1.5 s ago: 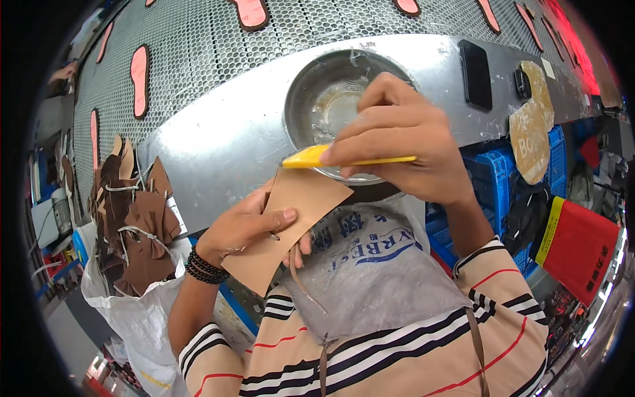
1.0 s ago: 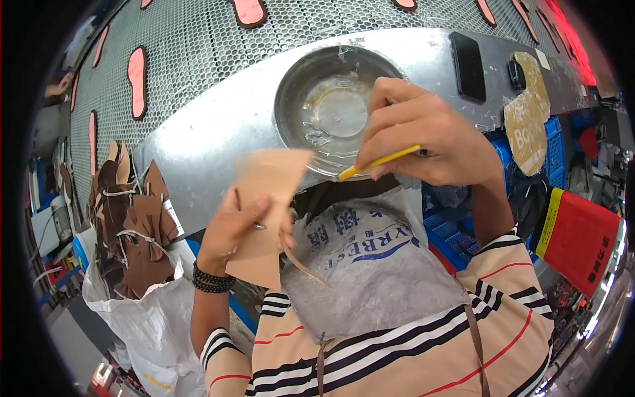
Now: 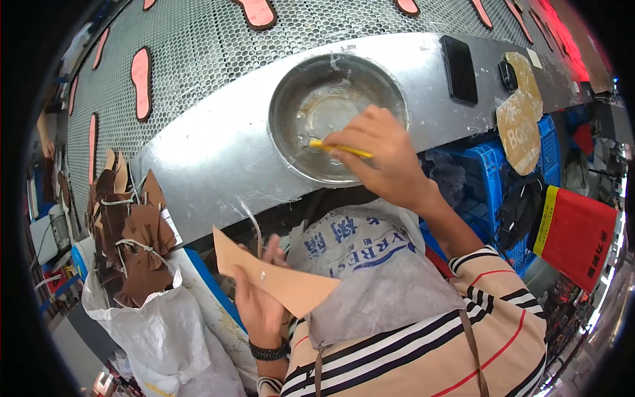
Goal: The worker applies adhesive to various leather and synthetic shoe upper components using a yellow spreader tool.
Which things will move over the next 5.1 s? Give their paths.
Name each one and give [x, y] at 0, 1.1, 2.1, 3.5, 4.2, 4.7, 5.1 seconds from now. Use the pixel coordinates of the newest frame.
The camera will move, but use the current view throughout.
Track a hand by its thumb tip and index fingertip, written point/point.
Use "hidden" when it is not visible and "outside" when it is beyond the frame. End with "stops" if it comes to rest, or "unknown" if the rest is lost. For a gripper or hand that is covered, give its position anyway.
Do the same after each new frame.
yellow glue spreader brush: [339, 149] [284, 237] [308, 192] [443, 190] [382, 233] [242, 292] [229, 341]
tan flared leather upper with strap: [268, 278] [191, 231] [162, 167] hidden hidden hidden hidden
tan rounded leather upper with strap: hidden hidden hidden hidden [93, 313] [164, 348] [160, 376]
left hand: [238, 265]/[248, 241] [200, 221]/[207, 205] [159, 173]/[179, 141] [85, 213]/[81, 210] unknown
right hand: [337, 155]/[334, 146] [281, 246]/[274, 233] [319, 180]/[313, 170] [468, 182]/[460, 171] [414, 223]/[403, 213] [237, 306]/[197, 282] [219, 344]/[211, 334]

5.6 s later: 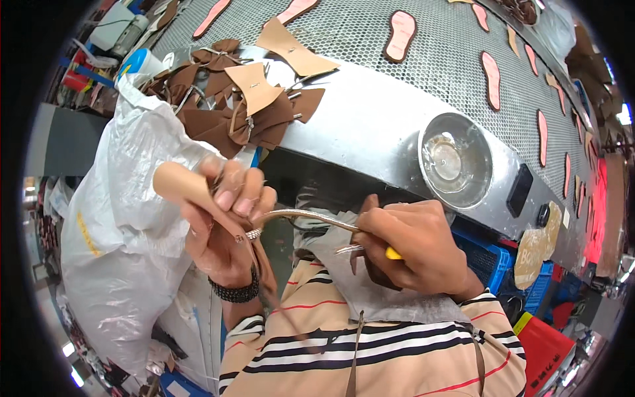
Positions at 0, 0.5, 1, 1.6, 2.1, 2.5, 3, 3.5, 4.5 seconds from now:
yellow glue spreader brush: [393, 253] [515, 250] [469, 182] [447, 175] [450, 183] [475, 175] [467, 167] [474, 164] [447, 174]
tan rounded leather upper with strap: [220, 216] [140, 218] [317, 201] [379, 188] [378, 181] [362, 156] [359, 149] [340, 160] [308, 222]
left hand: [170, 201]/[206, 189] [120, 208]/[129, 185] [327, 192]/[331, 187] [399, 187]/[390, 194] [398, 179]/[392, 184] [375, 146]/[373, 140] [363, 131]/[356, 110] [345, 156]/[344, 138] [316, 229]/[320, 216]
right hand: [365, 251]/[372, 235] [526, 222]/[512, 226] [477, 184]/[468, 176] [445, 177]/[447, 167] [448, 193]/[449, 180] [468, 179]/[473, 168] [469, 165]/[469, 159] [476, 160]/[474, 154] [441, 175]/[444, 169]

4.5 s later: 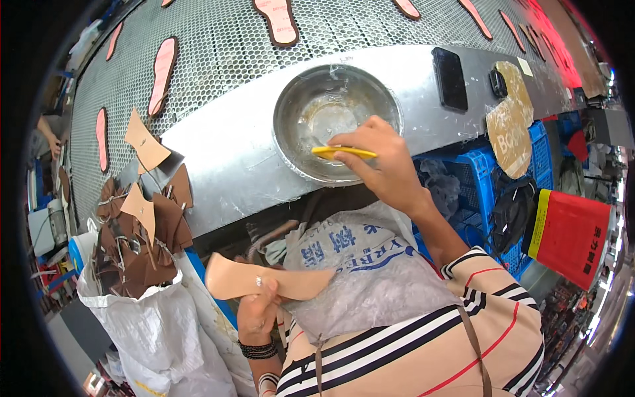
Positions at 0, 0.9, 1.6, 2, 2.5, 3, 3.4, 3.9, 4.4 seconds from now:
yellow glue spreader brush: [343, 152] [313, 227] [353, 188] [322, 152] [301, 142] [315, 131] [315, 133] [475, 156] [451, 183]
tan rounded leather upper with strap: [262, 281] [221, 219] [203, 161] [213, 140] [213, 148] [219, 146] [211, 144] hidden hidden
left hand: [270, 284]/[269, 266] [225, 208]/[224, 187] [181, 171]/[196, 144] [197, 146]/[207, 114] [193, 167]/[203, 135] [202, 166]/[214, 133] [193, 169]/[206, 135] [219, 11]/[236, 2] [604, 165]/[608, 166]
right hand: [337, 159]/[335, 150] [311, 246]/[305, 226] [358, 174]/[351, 166] [317, 153]/[317, 145] [301, 129]/[300, 127] [326, 113]/[317, 115] [319, 113]/[310, 119] [485, 148]/[474, 143] [460, 177]/[453, 174]

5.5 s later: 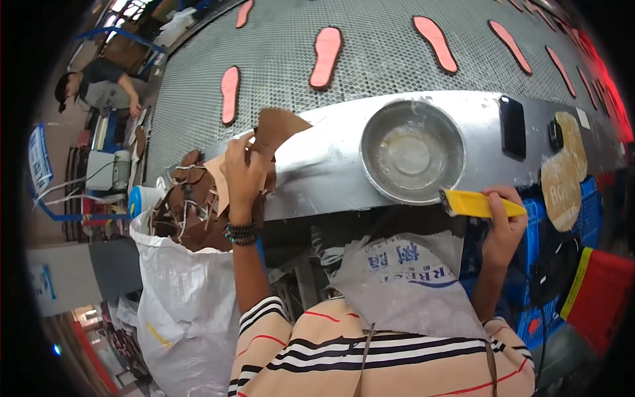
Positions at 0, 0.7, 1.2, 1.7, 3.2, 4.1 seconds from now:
yellow glue spreader brush: [480, 204] [409, 169] [412, 168] [397, 171] [403, 177] [384, 200]
tan flared leather upper with strap: [260, 147] [311, 193] [317, 210] [336, 215] [306, 265] [285, 183]
left hand: [263, 149]/[256, 136] [301, 202]/[301, 194] [329, 202]/[334, 187] [358, 207]/[365, 201] [315, 274]/[315, 245] [287, 178]/[293, 163]
right hand: [493, 195]/[486, 193] [408, 177]/[403, 166] [413, 172]/[411, 163] [399, 181]/[395, 168] [402, 177]/[401, 168] [377, 203]/[376, 194]

